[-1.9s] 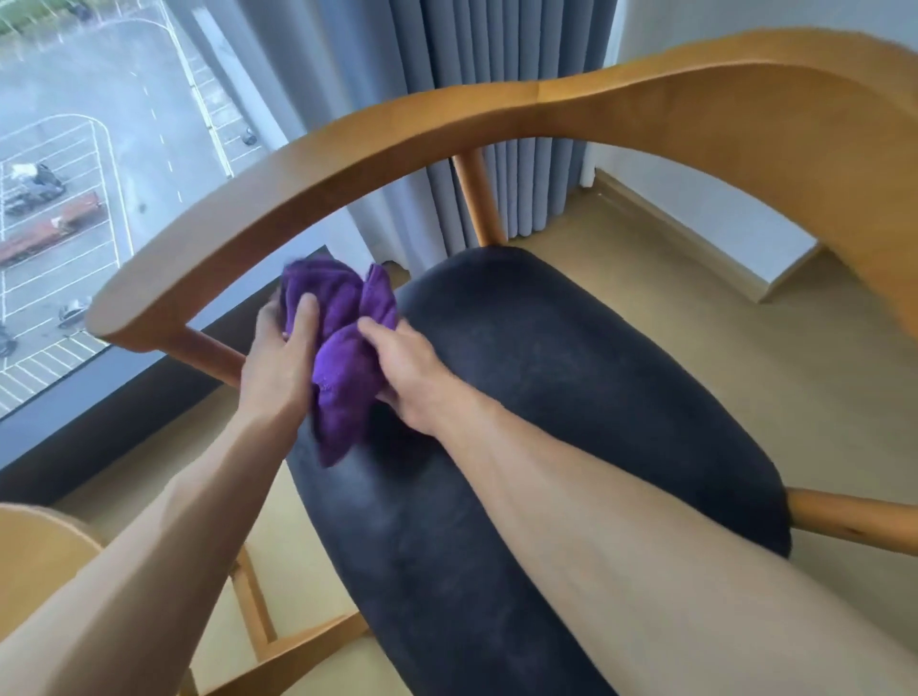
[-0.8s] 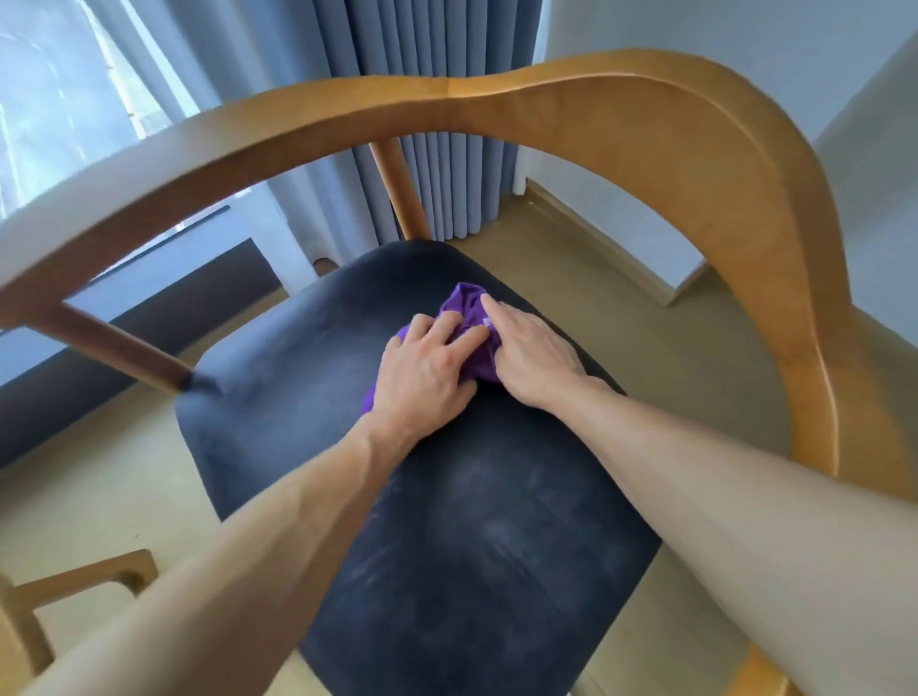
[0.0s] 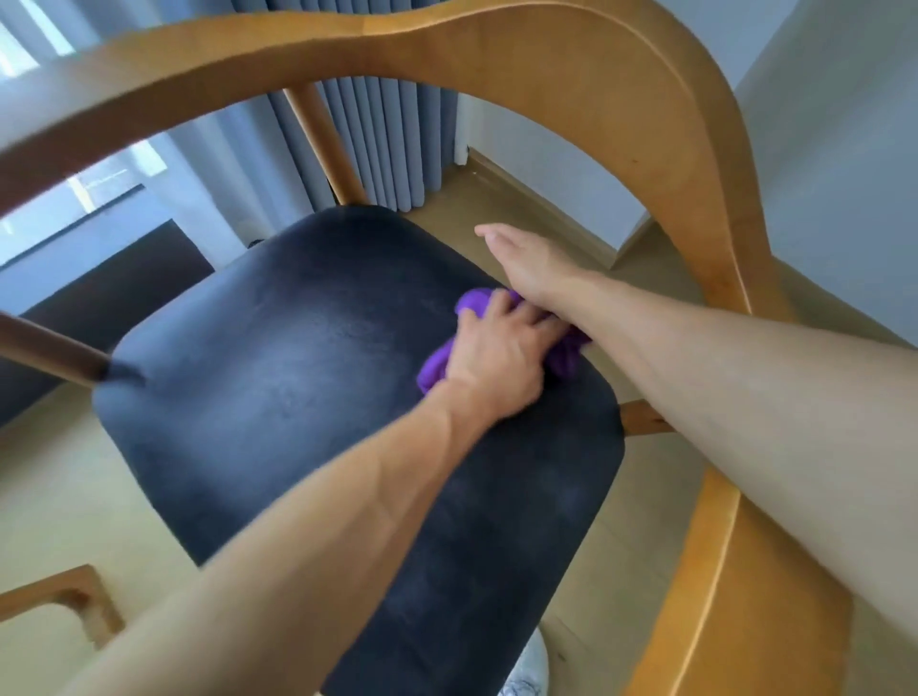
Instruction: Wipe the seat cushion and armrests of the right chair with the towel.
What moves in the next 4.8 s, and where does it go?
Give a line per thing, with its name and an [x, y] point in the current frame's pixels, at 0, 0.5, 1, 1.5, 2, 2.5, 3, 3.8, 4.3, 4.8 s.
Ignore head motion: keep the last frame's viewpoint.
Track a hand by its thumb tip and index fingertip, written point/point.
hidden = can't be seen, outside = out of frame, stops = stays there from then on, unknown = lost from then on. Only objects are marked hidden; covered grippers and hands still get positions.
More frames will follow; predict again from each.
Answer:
purple towel: [495, 333] [540, 436] [466, 646] [300, 463] [397, 450] [175, 369] outside outside [47, 89] outside
left hand: [530, 357]/[557, 323] [546, 448]/[579, 426] outside [275, 488]/[306, 455] [383, 497]/[412, 446] [132, 339]/[120, 290] outside outside [53, 32]/outside outside
right hand: [494, 234]/[478, 234] [501, 332]/[473, 318] [501, 348]/[471, 322] [496, 365]/[483, 344] [474, 387]/[450, 321] [444, 375]/[422, 328] [151, 233]/[103, 176] outside outside outside

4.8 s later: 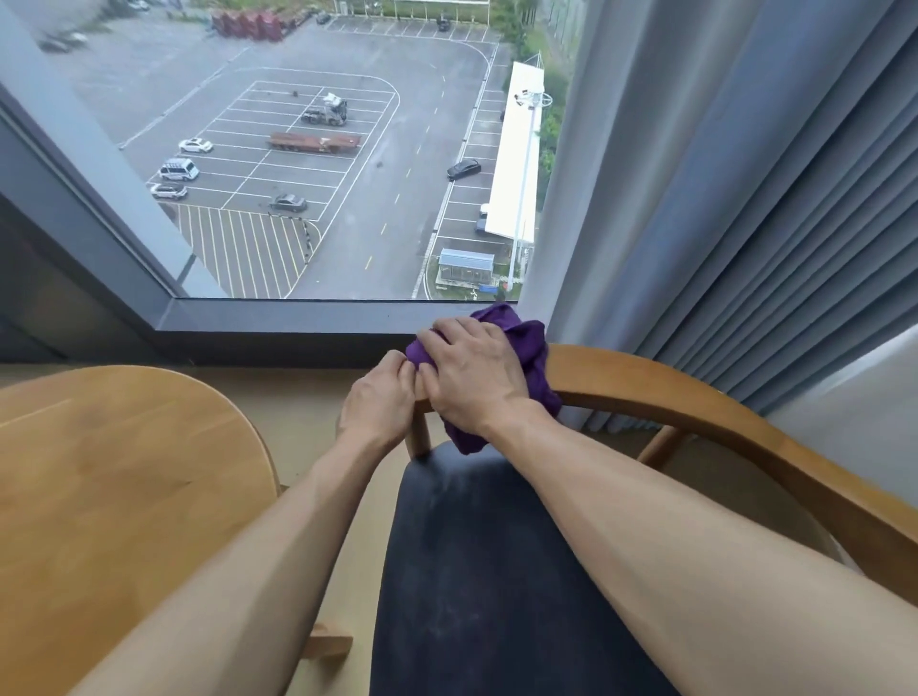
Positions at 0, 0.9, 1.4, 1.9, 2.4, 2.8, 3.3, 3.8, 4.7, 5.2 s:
purple towel: [495, 373] [772, 451] outside [818, 484] [673, 412] [704, 423] [462, 381] [531, 377] [466, 365] [558, 360]
left hand: [407, 362]/[407, 376] [595, 363]/[578, 340] [815, 461]/[813, 441] [657, 375]/[654, 360] [570, 353]/[545, 353] [562, 347]/[542, 346] [417, 275]/[431, 307] [505, 318]/[497, 299] [440, 393]/[460, 339] [546, 380]/[585, 344]
right hand: [422, 361]/[427, 341] [735, 403]/[745, 394] [877, 501]/[908, 484] [760, 411]/[775, 406] [635, 355]/[640, 351] [667, 348]/[680, 373] [381, 342]/[390, 332] [518, 295]/[506, 291] [598, 394]/[592, 329] [614, 320]/[600, 314]

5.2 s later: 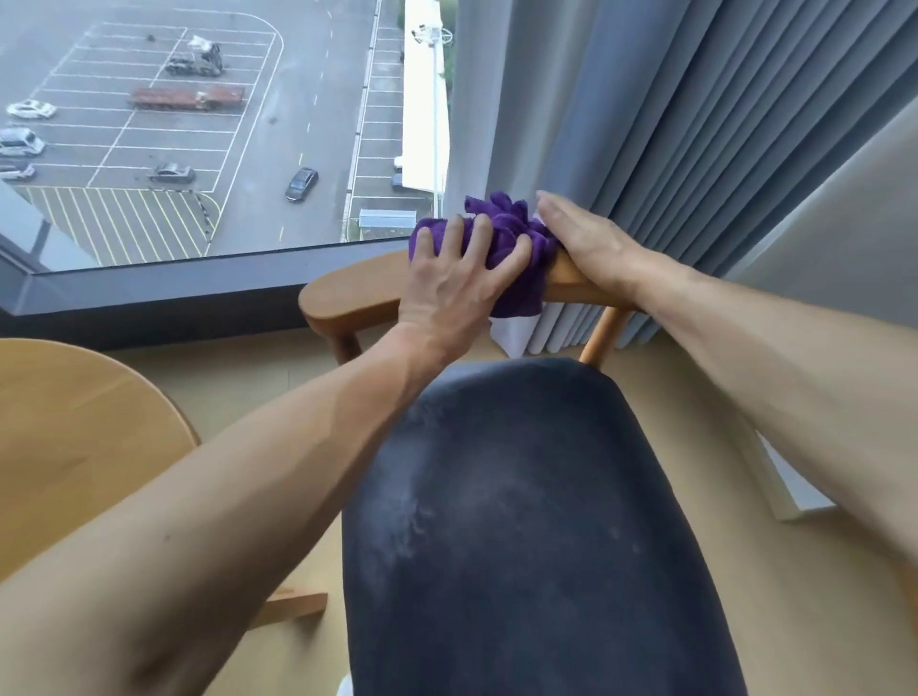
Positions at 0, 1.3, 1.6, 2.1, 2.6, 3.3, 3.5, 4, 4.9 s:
purple towel: [491, 255] [677, 291] [774, 318] outside [905, 460] outside outside outside outside
left hand: [481, 279]/[515, 235] [676, 322]/[701, 254] [800, 376]/[793, 308] outside outside/[866, 421] outside outside outside outside
right hand: [542, 200]/[527, 204] [781, 255]/[742, 264] [865, 267]/[797, 313] [892, 312]/[834, 341] outside/[896, 383] outside outside outside outside

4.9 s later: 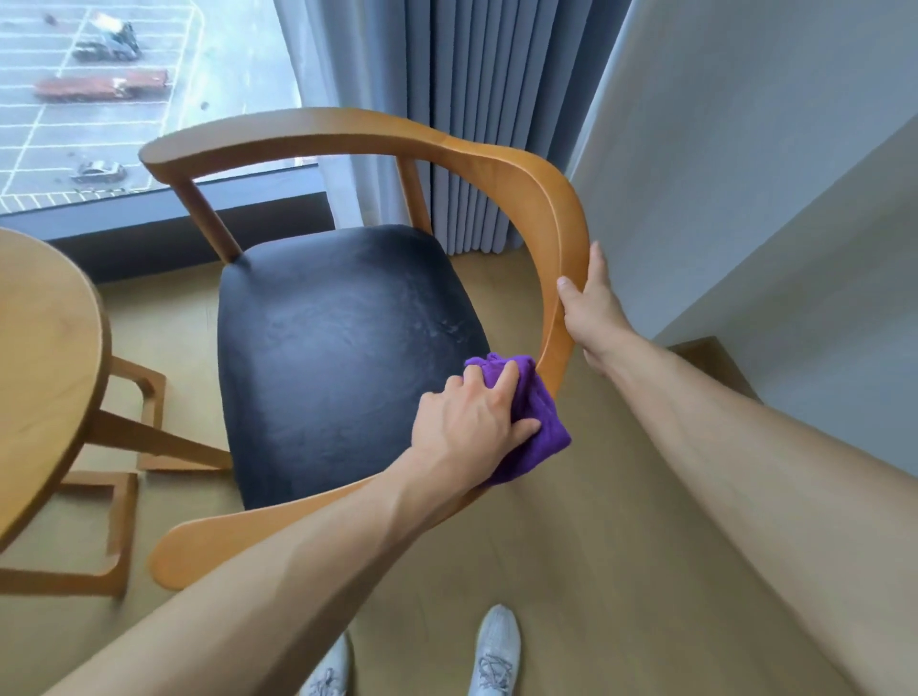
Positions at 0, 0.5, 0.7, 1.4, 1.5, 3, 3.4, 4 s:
purple towel: [514, 416] [404, 494] [424, 480] [371, 487] [403, 469] [184, 547] [227, 554] [248, 556]
left hand: [533, 408]/[505, 365] [416, 506]/[424, 435] [442, 484]/[448, 428] [385, 493]/[409, 440] [412, 479]/[439, 429] [194, 563]/[159, 527] [218, 552]/[261, 585] [140, 519]/[171, 540]
right hand: [564, 274]/[601, 239] [528, 408]/[560, 388] [500, 442]/[539, 421] [434, 497]/[487, 476] [440, 493]/[491, 477] [411, 506]/[478, 492] [347, 557]/[413, 521] [238, 562]/[294, 557]

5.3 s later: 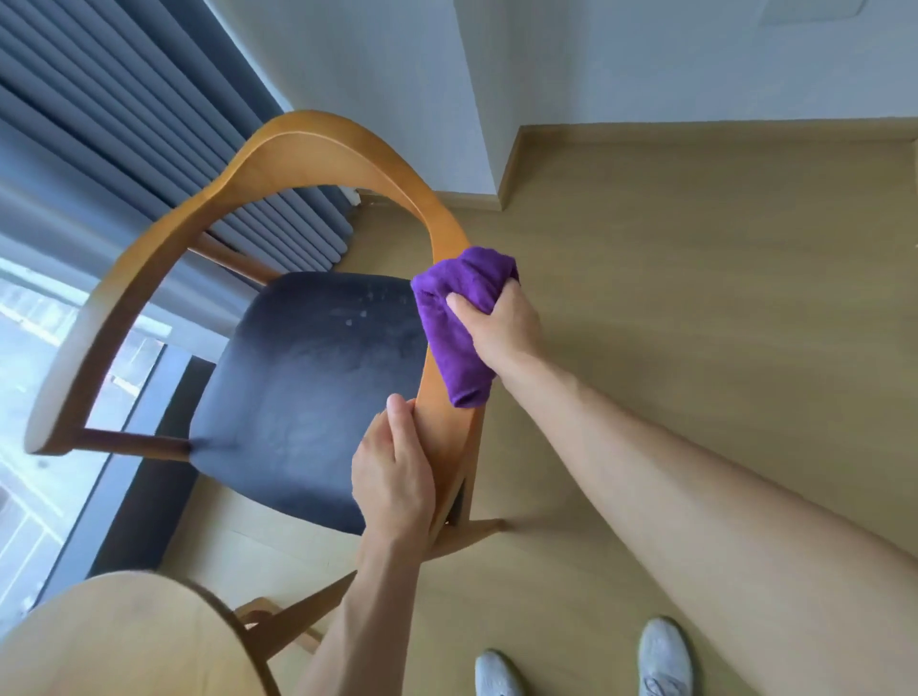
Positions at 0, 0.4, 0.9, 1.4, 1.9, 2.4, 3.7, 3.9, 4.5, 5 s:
purple towel: [463, 316] [456, 284] [444, 242] [426, 221] [398, 184] [393, 172] [329, 135] [331, 139] [257, 173] [228, 193]
left hand: [382, 403]/[426, 417] [416, 293]/[432, 322] [418, 264]/[435, 292] [420, 257]/[441, 301] [421, 274]/[438, 284] [418, 262]/[446, 291] [344, 182]/[392, 200] [344, 180]/[390, 199] [292, 167]/[330, 173] [238, 176]/[247, 171]
right hand: [450, 292]/[486, 290] [445, 260]/[479, 261] [423, 220]/[447, 218] [411, 201]/[417, 196] [380, 168]/[382, 167] [368, 153]/[373, 152] [303, 100]/[306, 143] [296, 110]/[303, 148] [222, 175]/[251, 187] [202, 201]/[214, 208]

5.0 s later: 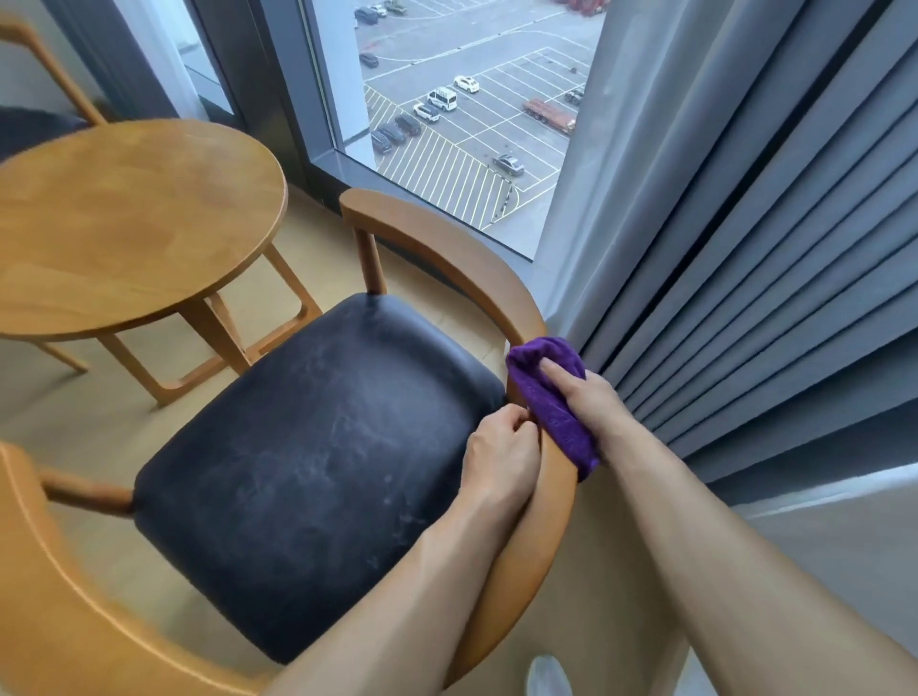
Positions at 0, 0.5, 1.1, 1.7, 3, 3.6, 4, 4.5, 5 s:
purple towel: [554, 395] [541, 375] [522, 321] [476, 265] [428, 230] [442, 245] [457, 256] [491, 283] [513, 301]
left hand: [528, 421]/[548, 433] [523, 366]/[543, 398] [527, 344]/[536, 397] [540, 339]/[541, 379] [362, 173]/[367, 201] [395, 194]/[372, 200] [406, 214]/[370, 202] [412, 214]/[376, 199] [432, 218]/[403, 202]
right hand: [539, 363]/[538, 373] [529, 354]/[533, 343] [517, 289]/[517, 298] [445, 282]/[457, 218] [402, 207]/[432, 217] [420, 223]/[439, 215] [441, 223]/[450, 239] [474, 242]/[474, 256] [505, 265]/[505, 266]

